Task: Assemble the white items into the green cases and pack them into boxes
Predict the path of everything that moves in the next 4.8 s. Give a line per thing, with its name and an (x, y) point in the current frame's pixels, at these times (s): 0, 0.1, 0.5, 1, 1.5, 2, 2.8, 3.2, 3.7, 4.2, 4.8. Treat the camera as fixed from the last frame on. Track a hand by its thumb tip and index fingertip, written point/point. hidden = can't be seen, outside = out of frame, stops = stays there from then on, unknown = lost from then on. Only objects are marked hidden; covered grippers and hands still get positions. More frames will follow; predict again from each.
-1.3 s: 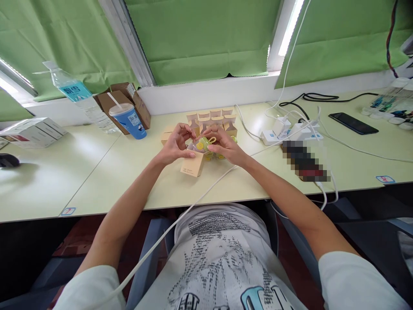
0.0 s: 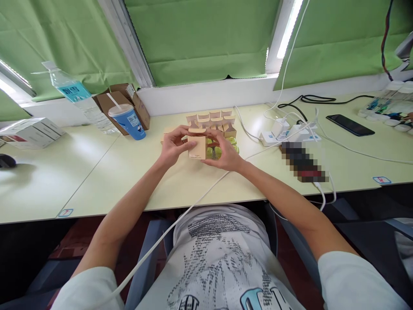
small kraft box: (197, 146) (197, 144) (197, 146) (198, 148) (201, 146) (160, 117) (160, 133) stops
small kraft box: hidden hidden hidden hidden hidden (205, 129) (205, 129) (205, 129) (204, 129) (205, 124) (196, 141)
green-lidded clear case: (210, 152) (210, 152) (210, 152) (210, 152) (210, 152) (210, 152) (210, 152) (210, 152) (208, 151) (228, 126) (204, 150)
left hand: (197, 144)/(192, 136) (196, 141)/(188, 134) (190, 134)/(188, 133) (185, 130)/(186, 136) (188, 136)/(192, 137) (169, 122)/(154, 118) (159, 132)/(157, 130) (154, 126)/(156, 126) (200, 131)/(203, 134) (200, 128)/(200, 118) (191, 149)/(193, 135)
right hand: (200, 161)/(201, 131) (200, 160)/(204, 125) (200, 158)/(199, 131) (197, 161)/(196, 137) (198, 161)/(200, 136) (206, 148)/(203, 127) (217, 137)/(215, 139) (206, 151)/(207, 151) (214, 152)/(209, 150) (234, 127)/(233, 124) (204, 140)/(210, 145)

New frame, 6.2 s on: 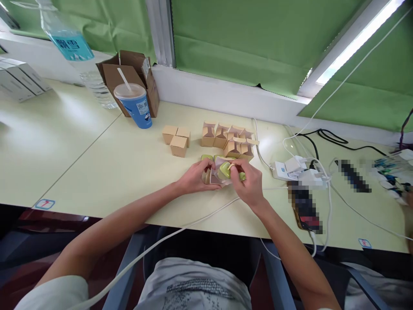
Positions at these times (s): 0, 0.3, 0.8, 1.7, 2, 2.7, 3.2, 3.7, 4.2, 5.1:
small kraft box: (216, 172) (216, 174) (220, 173) (222, 178) (196, 141) (169, 145) (173, 141) (178, 135) stops
green-lidded clear case: (206, 158) (206, 158) (206, 158) (206, 158) (206, 158) (206, 161) (224, 127) (242, 110) (235, 105) (222, 114)
left hand: (221, 188)/(212, 170) (222, 187)/(212, 171) (224, 194)/(214, 175) (221, 185)/(215, 182) (184, 144)/(177, 142) (168, 153)/(156, 137) (203, 132)/(201, 134) (206, 129)/(210, 130) (208, 135)/(207, 132) (219, 132)/(211, 119)
right hand: (232, 167)/(229, 170) (229, 169)/(226, 173) (228, 178)/(223, 174) (223, 185)/(218, 181) (236, 181)/(229, 178) (209, 162)/(208, 159) (227, 120)/(230, 125) (249, 95)/(238, 104) (231, 105)/(229, 94) (217, 122)/(219, 106)

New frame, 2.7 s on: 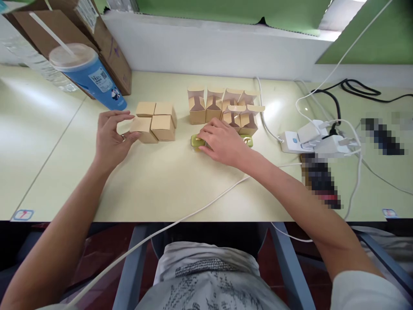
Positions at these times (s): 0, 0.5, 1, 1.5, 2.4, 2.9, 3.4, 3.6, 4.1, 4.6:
small kraft box: (143, 129) (141, 122) (139, 109) stops
small kraft box: (197, 107) (195, 108) (196, 106) (194, 102) (198, 96) (199, 74) (207, 71) (204, 76) (194, 77) (187, 106)
green-lidded clear case: (197, 142) (211, 91) (235, 56) (221, 45) (205, 67) (198, 71) hidden hidden hidden hidden
left hand: (150, 139)/(131, 121) (188, 104)/(186, 108) (192, 100)/(198, 101) (195, 107)/(193, 104) (204, 99)/(192, 82) (205, 76)/(189, 62) (212, 61)/(205, 69) (207, 62)/(196, 61) (197, 49)/(192, 62) (187, 110)/(186, 98)
right hand: (201, 144)/(199, 139) (212, 77)/(220, 85) (245, 23)/(229, 47) (213, 40)/(212, 28) (198, 83)/(198, 54) (197, 70)/(200, 48) (207, 37)/(213, 30) (205, 49)/(209, 60) (195, 65)/(191, 61) (211, 127)/(217, 129)

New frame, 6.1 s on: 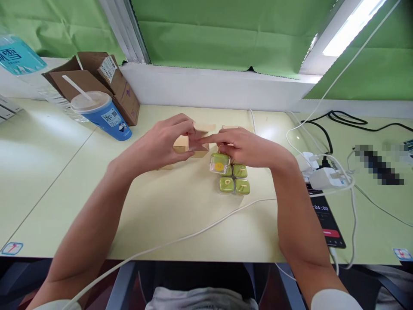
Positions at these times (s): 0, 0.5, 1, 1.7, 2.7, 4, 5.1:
small kraft box: (199, 142) (194, 144) (194, 150) (199, 150) (198, 145) (189, 161) (175, 160)
green-lidded clear case: (220, 164) (217, 149) (201, 131) (201, 124) (201, 142) hidden hidden
green case lid with white insert: (228, 171) (228, 171) (228, 171) (228, 171) (228, 171) (228, 171) (228, 158)
left hand: (192, 149)/(190, 145) (192, 152)/(197, 139) (201, 157)/(188, 133) (203, 157)/(193, 140) (202, 151)/(189, 129) (188, 162)/(190, 156) (218, 162)/(222, 158)
right hand: (223, 150)/(199, 149) (216, 135)/(208, 138) (211, 114)/(196, 115) (211, 110)/(203, 115) (212, 124)/(206, 117) (214, 136)/(210, 138) (234, 152)/(238, 157)

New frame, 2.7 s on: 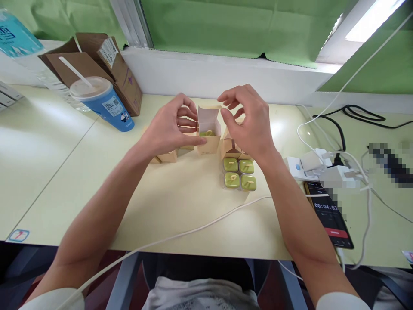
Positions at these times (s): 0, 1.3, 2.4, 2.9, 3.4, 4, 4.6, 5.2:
small kraft box: (208, 135) (196, 153) (181, 151) stops
small kraft box: (230, 148) (230, 148) (224, 148) (231, 141) (229, 140) (222, 142) stops
green case lid with white insert: (230, 164) (230, 164) (235, 152) (280, 89) (255, 105) (240, 132) (235, 126) (219, 120)
clear case base with yellow sticker: hidden hidden (225, 169) (225, 169) (225, 169) (222, 168) (226, 152) hidden
left hand: (209, 143)/(195, 118) (193, 155)/(195, 149) (224, 156)/(228, 152) (222, 149)/(223, 151) (221, 149)/(222, 152) (218, 163)/(213, 159) (213, 160)/(212, 146) (221, 136)/(200, 116)
right hand: (220, 114)/(214, 105) (221, 127)/(217, 130) (242, 146)/(247, 151) (279, 75)/(279, 87) (257, 84)/(239, 97) (230, 142)/(233, 128) (235, 140)/(228, 116) (210, 140)/(211, 125)

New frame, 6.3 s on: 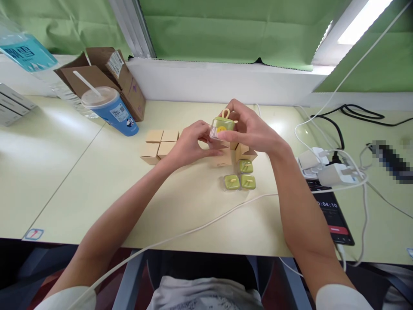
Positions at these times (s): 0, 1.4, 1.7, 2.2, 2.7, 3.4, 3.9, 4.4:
small kraft box: (220, 154) (214, 147) (216, 151) (217, 152) (217, 158) (207, 144) (204, 145) (201, 147)
small kraft box: (234, 124) (234, 124) (234, 124) (234, 124) (234, 124) (234, 124) (232, 136) (223, 171)
green case lid with white insert: (223, 126) (214, 148) (215, 151) hidden hidden hidden hidden hidden
green-lidded clear case: (231, 182) (231, 182) (231, 182) (231, 182) (231, 182) (231, 182) (232, 181) (258, 161)
left hand: (224, 154)/(213, 142) (223, 156)/(206, 144) (212, 152)/(211, 152) (219, 155)/(209, 149) (214, 159)/(210, 152) (203, 147)/(203, 155) (221, 143)/(230, 136) (222, 174)/(220, 167)
right hand: (212, 137)/(220, 123) (217, 151)/(220, 154) (224, 141)/(215, 134) (216, 150)/(223, 143) (219, 165)/(225, 157) (249, 112)/(253, 121) (229, 188)/(233, 181) (256, 169)/(265, 152)

